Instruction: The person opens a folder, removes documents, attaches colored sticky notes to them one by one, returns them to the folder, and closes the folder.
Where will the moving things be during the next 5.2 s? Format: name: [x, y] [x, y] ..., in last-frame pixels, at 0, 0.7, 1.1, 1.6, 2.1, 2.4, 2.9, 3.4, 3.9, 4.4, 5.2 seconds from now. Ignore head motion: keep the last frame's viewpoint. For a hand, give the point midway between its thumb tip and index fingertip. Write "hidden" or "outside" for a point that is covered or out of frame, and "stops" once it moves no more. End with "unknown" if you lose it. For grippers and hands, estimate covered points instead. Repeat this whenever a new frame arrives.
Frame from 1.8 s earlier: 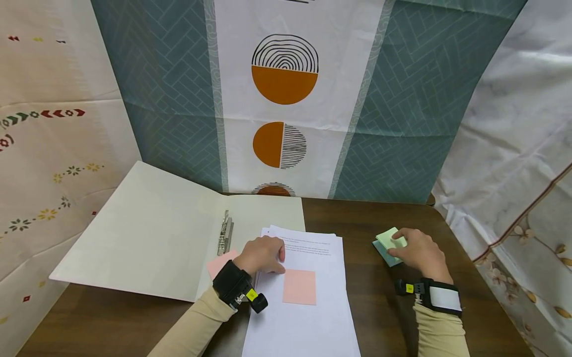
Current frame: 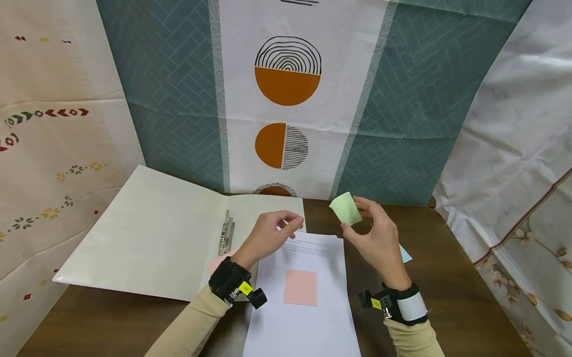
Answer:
green sticky note pad: [345, 209] [305, 221] [301, 218] [299, 215] [309, 228] [306, 235] [304, 224] [302, 217] [290, 205] [285, 207] [267, 245]
single green sticky note: hidden hidden hidden hidden hidden [316, 227] [326, 232] [327, 231] [336, 226] [337, 227] [341, 225]
left hand: [300, 222] [296, 224] [294, 224] [291, 225] [301, 242] [301, 246] [295, 236] [292, 226] [279, 215] [273, 217] [250, 248]
right hand: [348, 212] [306, 226] [318, 220] [323, 227] [317, 233] [321, 234] [331, 230] [334, 230] [344, 227] [346, 227] [350, 226]

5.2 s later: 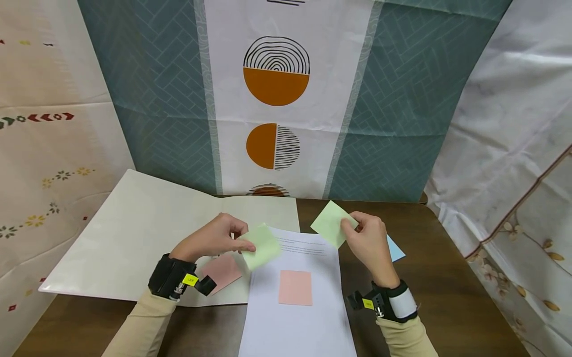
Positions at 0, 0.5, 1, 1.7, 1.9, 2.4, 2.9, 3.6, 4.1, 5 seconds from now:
green sticky note pad: [259, 246] [249, 281] [239, 298] [224, 320] stops
pink sticky note pad: [222, 273] [222, 273] [218, 264] [215, 256] [211, 253] hidden hidden [224, 275] stops
left hand: [243, 250] [233, 279] [225, 296] [217, 313] [218, 312] [228, 286] [220, 283] [232, 272] [246, 251] [274, 232]

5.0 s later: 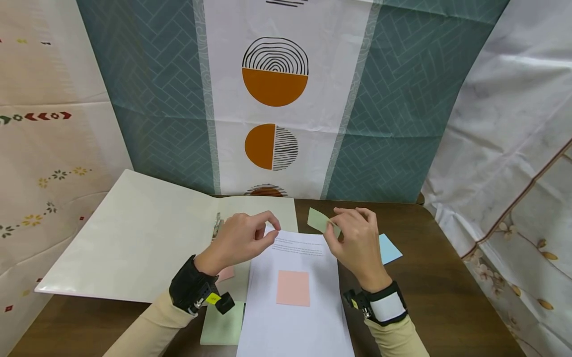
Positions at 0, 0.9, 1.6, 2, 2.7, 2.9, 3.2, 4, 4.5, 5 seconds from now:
single green sticky note: [322, 222] [302, 240] [302, 239] [303, 239] [308, 231] [304, 234] [304, 235] [305, 245] [304, 255] [303, 256]
left hand: [272, 232] [290, 232] [287, 231] [286, 231] [282, 218] [288, 219] [289, 225] [292, 230] [290, 242] [290, 245]
right hand: [330, 225] [306, 241] [315, 229] [315, 230] [321, 228] [318, 230] [315, 231] [312, 237] [310, 247] [310, 250]

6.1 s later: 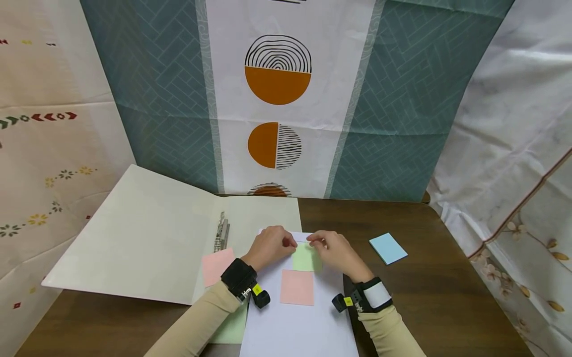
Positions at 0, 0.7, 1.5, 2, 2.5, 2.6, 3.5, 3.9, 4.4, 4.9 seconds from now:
left hand: [292, 249] [293, 246] [287, 247] [288, 247] [297, 250] [292, 249] [269, 242] stops
right hand: [309, 244] [318, 247] [317, 247] [318, 248] [319, 249] [320, 249] [329, 240] [330, 249] [327, 261] [328, 252]

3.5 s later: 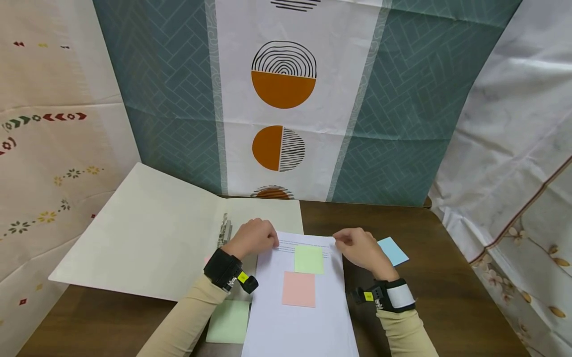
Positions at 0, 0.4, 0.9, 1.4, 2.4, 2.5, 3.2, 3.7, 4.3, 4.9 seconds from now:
single green sticky note: [309, 259] [309, 259] [309, 259] [310, 253] [320, 261] [325, 263] [378, 291] [391, 298] stops
white sheet with a few printed lines: [300, 298] [300, 298] [301, 299] [304, 295] [321, 299] [325, 301] [366, 311] [381, 313] [377, 316] [369, 322]
blue sticky note pad: [392, 251] [392, 251] [392, 251] [392, 251] [392, 251] [392, 251] [392, 251] [392, 251] [392, 251] [380, 252]
right hand: [332, 242] [332, 251] [329, 263] [330, 254] [348, 251] [353, 254] [410, 302] [423, 312] [415, 300] [374, 255]

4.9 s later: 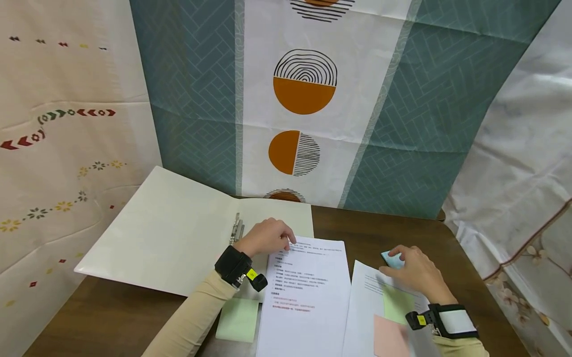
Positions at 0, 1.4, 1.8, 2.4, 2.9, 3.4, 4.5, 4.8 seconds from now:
blue sticky note pad: [394, 260] [397, 251] [384, 243] [336, 241] [307, 243] [308, 238] [319, 230] [311, 239]
left hand: [288, 242] [288, 240] [291, 236] [299, 230] [303, 235] [303, 227] [299, 218] [301, 238]
right hand: [385, 264] [394, 251] [381, 242] [332, 239] [304, 243] [307, 237] [326, 236] [322, 242]

